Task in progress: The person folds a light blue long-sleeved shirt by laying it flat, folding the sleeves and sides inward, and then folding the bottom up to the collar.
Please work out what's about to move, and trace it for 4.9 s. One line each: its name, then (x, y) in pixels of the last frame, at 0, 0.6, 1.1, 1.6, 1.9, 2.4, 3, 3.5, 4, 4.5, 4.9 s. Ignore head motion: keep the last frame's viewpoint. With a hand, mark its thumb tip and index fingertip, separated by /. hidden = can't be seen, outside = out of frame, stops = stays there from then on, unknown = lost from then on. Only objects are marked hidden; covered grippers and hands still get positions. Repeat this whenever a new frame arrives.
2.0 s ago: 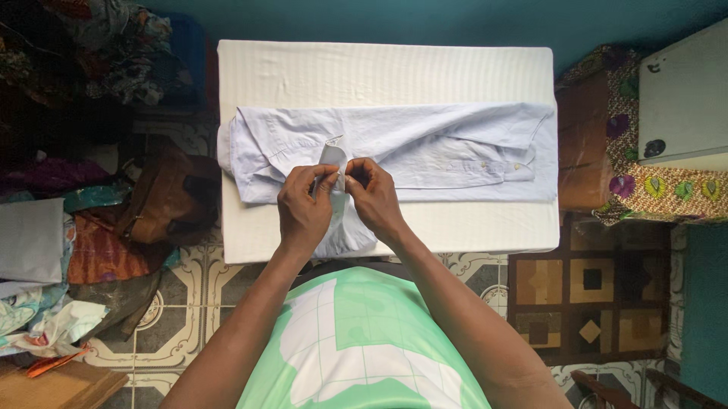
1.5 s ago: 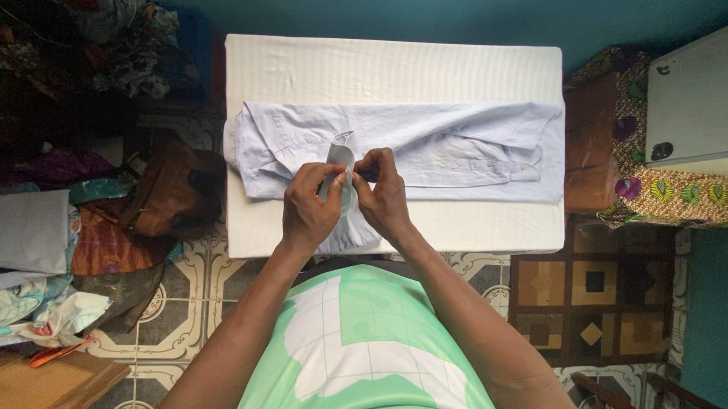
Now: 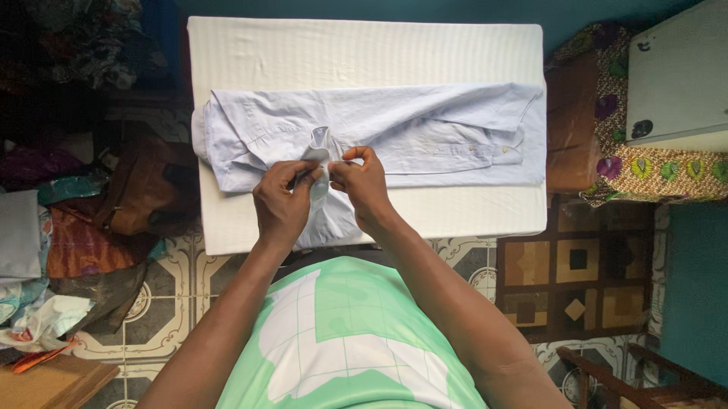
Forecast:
left hand: (316, 171)/(312, 163) (312, 164)/(310, 160) (308, 162)/(307, 163) (310, 164)/(306, 160) (309, 166)/(306, 159) (308, 173)/(304, 163) (313, 174)/(310, 161) (312, 173)/(307, 160) (304, 167)/(299, 154) (292, 156)/(297, 169) (294, 158)/(298, 172)
right hand: (332, 165)/(346, 156) (324, 168)/(336, 147) (316, 172)/(325, 157) (322, 163)/(344, 152) (322, 166)/(344, 154) (321, 168)/(337, 158) (324, 171)/(338, 158) (320, 169)/(325, 166) (330, 155)/(333, 157) (337, 147)/(334, 164) (325, 159)/(326, 172)

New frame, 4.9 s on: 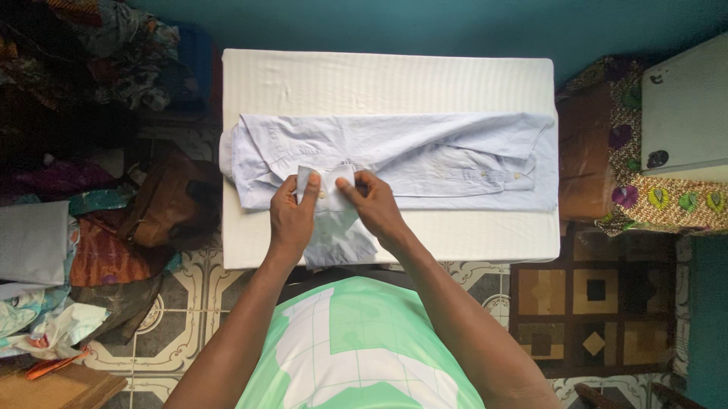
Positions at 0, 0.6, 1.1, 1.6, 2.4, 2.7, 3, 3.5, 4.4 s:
light blue long-sleeved shirt: (389, 161) (393, 166) (384, 176) (387, 182) (384, 185) (380, 178) (379, 182) (381, 178) (402, 162)
left hand: (317, 178)/(319, 191) (298, 200)/(289, 185) (284, 206)/(272, 210) (277, 210)/(276, 220) (240, 172)/(241, 177) (239, 135)/(239, 151) (242, 136)/(238, 143) (260, 159)/(239, 148) (403, 172)/(377, 136)
right hand: (344, 179)/(345, 192) (451, 204)/(447, 207) (516, 166)/(522, 171) (530, 170)/(543, 170) (522, 186)/(537, 187) (517, 192)/(536, 190) (521, 204)/(540, 201) (510, 192)/(526, 191) (498, 157)/(526, 138)

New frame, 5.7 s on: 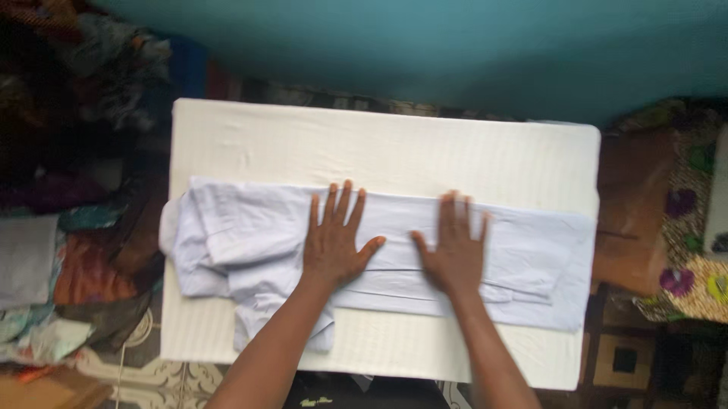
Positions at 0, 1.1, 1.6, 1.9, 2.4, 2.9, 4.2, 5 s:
light blue long-sleeved shirt: (381, 254) (359, 253) (351, 250) (358, 249) (365, 247) (366, 249) (366, 231) (337, 210)
left hand: (384, 238)/(360, 189) (333, 223)/(320, 182) (346, 238)/(319, 184) (351, 239)/(330, 184) (353, 236)/(330, 183) (349, 238)/(326, 185) (260, 309)/(246, 285) (268, 317)/(274, 304)
right hand: (414, 232)/(448, 194) (329, 230)/(341, 190) (530, 218)/(576, 201) (357, 241)/(381, 198) (520, 227)/(567, 208) (466, 272)/(503, 237) (302, 300)/(310, 305) (288, 330)/(291, 314)

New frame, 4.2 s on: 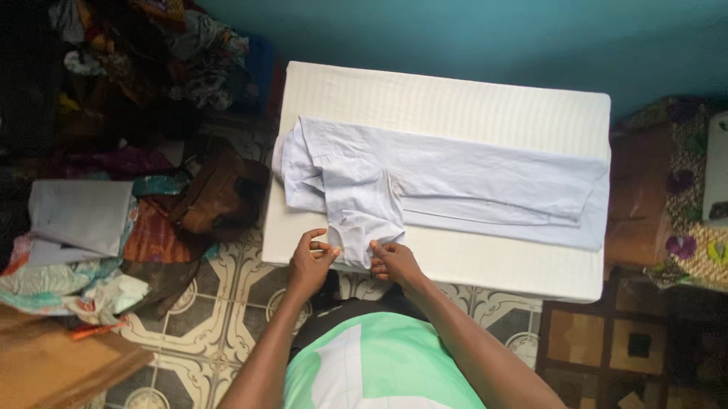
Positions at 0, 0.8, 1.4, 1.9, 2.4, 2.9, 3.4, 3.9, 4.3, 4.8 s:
light blue long-sleeved shirt: (432, 187) (416, 163) (411, 176) (421, 176) (423, 179) (418, 185) (423, 186) (424, 188) (417, 181) (415, 174)
left hand: (336, 252)/(323, 233) (345, 257)/(344, 253) (335, 259)/(354, 287) (343, 246)/(344, 252) (347, 222)/(346, 225) (326, 194)/(345, 165) (320, 201)/(340, 171) (330, 209)/(349, 194) (387, 260)/(394, 263) (380, 252)/(370, 240)
right hand: (373, 245)/(375, 256) (369, 260)/(366, 254) (375, 288)/(376, 277) (420, 291)/(424, 291) (437, 306)/(443, 315) (447, 300)/(452, 304) (449, 328)/(461, 345) (449, 317)/(459, 299) (419, 248)/(435, 232) (402, 289)/(388, 248)

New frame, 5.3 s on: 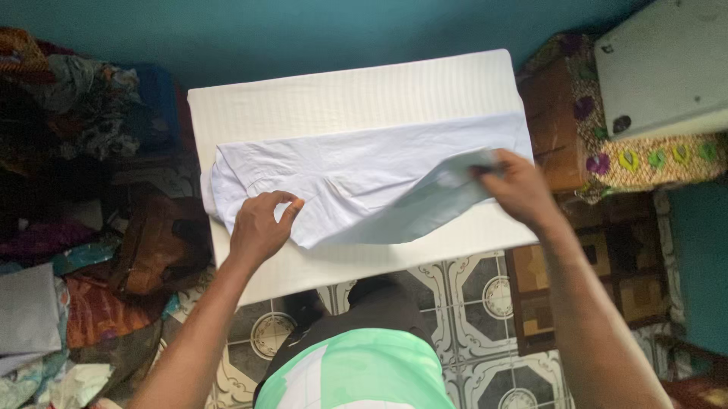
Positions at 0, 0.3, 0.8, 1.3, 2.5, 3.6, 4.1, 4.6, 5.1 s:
light blue long-sleeved shirt: (370, 184) (377, 192) (383, 199) (387, 201) (366, 207) (367, 203) (366, 199) (362, 196) (365, 212)
left hand: (302, 205)/(292, 201) (303, 186)/(289, 180) (279, 174)/(272, 177) (279, 173)/(272, 170) (362, 201)/(337, 169) (364, 182)/(341, 153) (332, 190)/(309, 157) (210, 157)/(177, 137) (365, 217)/(351, 188)
right hand: (476, 177)/(471, 165) (511, 167)/(512, 165) (525, 183)/(523, 181) (534, 191)/(542, 179) (361, 211)/(366, 174) (498, 139)/(525, 122) (381, 197)/(396, 158) (393, 193)/(411, 155) (374, 225)/(382, 191)

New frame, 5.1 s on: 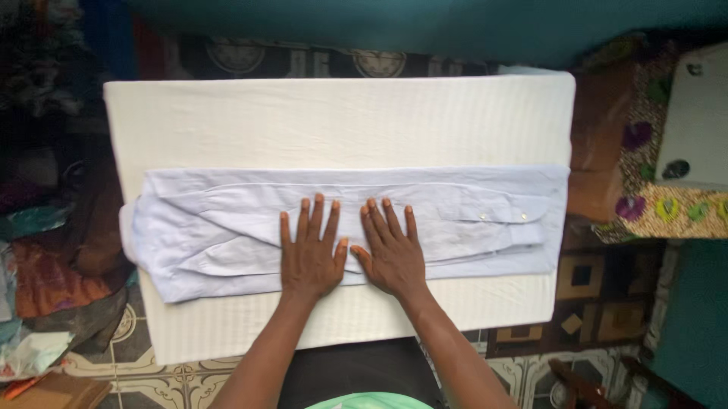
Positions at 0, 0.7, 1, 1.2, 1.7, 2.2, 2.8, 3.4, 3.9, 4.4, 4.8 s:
light blue long-sleeved shirt: (347, 229) (348, 228) (343, 230) (350, 223) (360, 209) (359, 208) (290, 219) (269, 208) (305, 199) (309, 199) (317, 197)
left hand: (346, 239)/(334, 201) (357, 248)/(335, 204) (354, 249)/(332, 206) (320, 246)/(305, 204) (191, 268)/(152, 279) (208, 251)/(209, 259) (130, 252)/(137, 268) (287, 281)/(272, 271) (371, 268)/(362, 269) (375, 262)/(381, 270) (387, 256)/(386, 272)
right hand: (356, 245)/(372, 204) (375, 237)/(390, 191) (423, 224)/(451, 184) (425, 219)/(455, 178) (383, 198)/(407, 153) (209, 189)/(181, 143) (128, 146)/(106, 132) (315, 146)/(285, 144) (408, 151)/(401, 138) (406, 154)/(406, 149) (422, 152)/(425, 140)

